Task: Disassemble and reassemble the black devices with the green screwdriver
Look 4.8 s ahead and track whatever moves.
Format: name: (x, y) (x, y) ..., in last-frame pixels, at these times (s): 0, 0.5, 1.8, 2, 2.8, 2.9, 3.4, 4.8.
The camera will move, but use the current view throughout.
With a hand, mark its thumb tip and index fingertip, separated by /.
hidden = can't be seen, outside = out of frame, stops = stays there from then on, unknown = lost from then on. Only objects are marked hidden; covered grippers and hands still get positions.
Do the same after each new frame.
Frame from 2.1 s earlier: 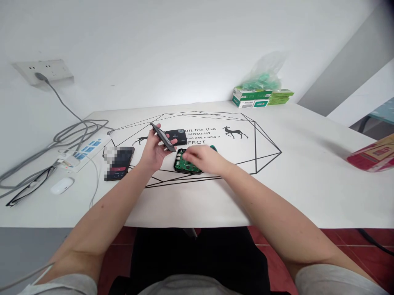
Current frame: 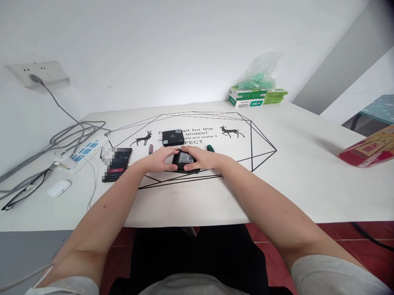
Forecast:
left hand: (179, 168)/(180, 154) (178, 165)/(180, 152) (158, 148)/(161, 150) (158, 148)/(159, 151) (172, 150)/(172, 153) (175, 152)/(175, 155) (176, 152)/(177, 156) (162, 154)/(163, 158)
right hand: (183, 169)/(178, 150) (187, 168)/(184, 153) (187, 171)/(182, 150) (197, 143)/(202, 138) (186, 156)/(189, 152) (186, 156)/(189, 153) (186, 156)/(189, 153) (190, 175)/(185, 152)

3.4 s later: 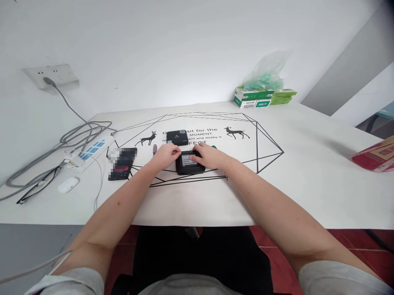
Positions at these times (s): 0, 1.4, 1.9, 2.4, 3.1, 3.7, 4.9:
left hand: (179, 153)/(180, 156) (166, 154)/(166, 158) (180, 163)/(179, 165) (182, 166)/(181, 169) (163, 147)/(166, 148) (166, 147)/(168, 151) (184, 163)/(183, 152)
right hand: (189, 157)/(192, 154) (193, 176)/(189, 153) (193, 176)/(188, 153) (194, 176)/(189, 154) (193, 176)/(188, 153) (188, 172)/(186, 152) (195, 152)/(192, 154)

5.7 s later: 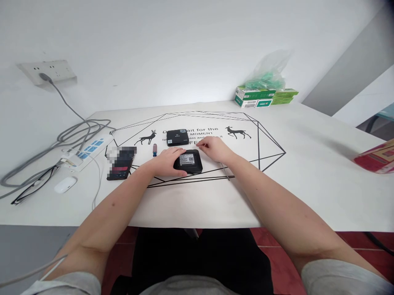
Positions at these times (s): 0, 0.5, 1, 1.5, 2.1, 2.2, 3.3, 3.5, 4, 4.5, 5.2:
green and black screwdriver: hidden (215, 150) (210, 135) (206, 137) (204, 140) stops
black device cover with white label: (188, 160) (189, 161) (195, 164) (194, 164) (194, 164) (194, 164) (194, 164) (195, 164) hidden hidden (194, 164)
black device case with green circuit board: (190, 170) (190, 172) (196, 175) (195, 175) (196, 175) (195, 175) (196, 174) (196, 174) hidden hidden (195, 174)
left hand: (186, 175)/(187, 151) (186, 178)/(187, 153) (193, 182)/(194, 155) (189, 185)/(190, 153) stops
right hand: (201, 146)/(196, 148) (210, 142)/(211, 133) (207, 129)/(208, 117) (202, 134)/(202, 122) (209, 130)/(201, 124) (209, 130)/(201, 124) (203, 135)/(201, 126) (207, 132)/(201, 124) (202, 133)/(208, 127) (202, 134)/(200, 125) (206, 131)/(203, 125)

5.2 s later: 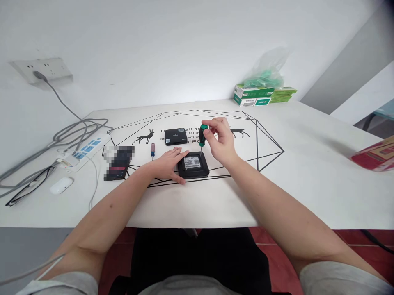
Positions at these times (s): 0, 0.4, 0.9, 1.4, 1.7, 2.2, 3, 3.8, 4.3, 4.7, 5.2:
green and black screwdriver: (203, 139) (205, 140) (203, 140) (202, 140) (202, 139) (201, 139) (191, 147) (188, 152) stops
right hand: (204, 130)/(201, 124) (198, 134)/(206, 128) (204, 131)/(199, 126) (205, 129)/(201, 124) (200, 132)/(202, 127) (198, 138)/(200, 127) (190, 146)/(192, 133) (193, 146)/(185, 141) (189, 148)/(190, 141) (187, 151)/(186, 142) (189, 150)/(183, 138)

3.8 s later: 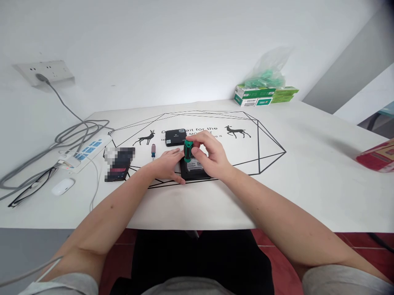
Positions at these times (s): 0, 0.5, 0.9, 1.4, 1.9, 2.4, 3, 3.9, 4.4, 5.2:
right hand: (193, 147)/(185, 142) (189, 149)/(191, 142) (187, 152)/(187, 143) (190, 151)/(183, 139) (191, 147)/(185, 138) (185, 154)/(192, 145) (188, 152)/(182, 142) (186, 152)/(192, 143) (186, 155)/(183, 144) (189, 149)/(184, 142)

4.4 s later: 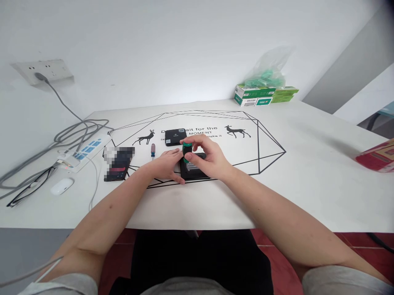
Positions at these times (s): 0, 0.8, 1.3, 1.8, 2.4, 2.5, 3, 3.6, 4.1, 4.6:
green and black screwdriver: (187, 154) (186, 153) (187, 153) (184, 153) (192, 144) (193, 143) (194, 142) (191, 144) (192, 144) (194, 145)
black device cover with white label: (195, 166) (194, 166) (195, 166) (194, 167) (195, 166) (196, 166) (200, 171) stops
black device case with green circuit board: (196, 177) (196, 177) (196, 177) (196, 177) (196, 177) (197, 178) (202, 183) stops
left hand: (186, 185)/(187, 160) (185, 185)/(189, 156) (185, 185)/(188, 155) (186, 185)/(190, 154) (186, 185)/(189, 153) (187, 187)/(189, 155) (190, 193)/(192, 157) (189, 191)/(195, 157) stops
right hand: (185, 155)/(182, 144) (188, 149)/(184, 142) (185, 152)/(186, 143) (191, 154)/(180, 142) (191, 146)/(191, 131) (192, 144)/(192, 129) (193, 142)/(193, 128) (192, 143)/(188, 131) (196, 139)/(189, 130) (192, 143)/(193, 134)

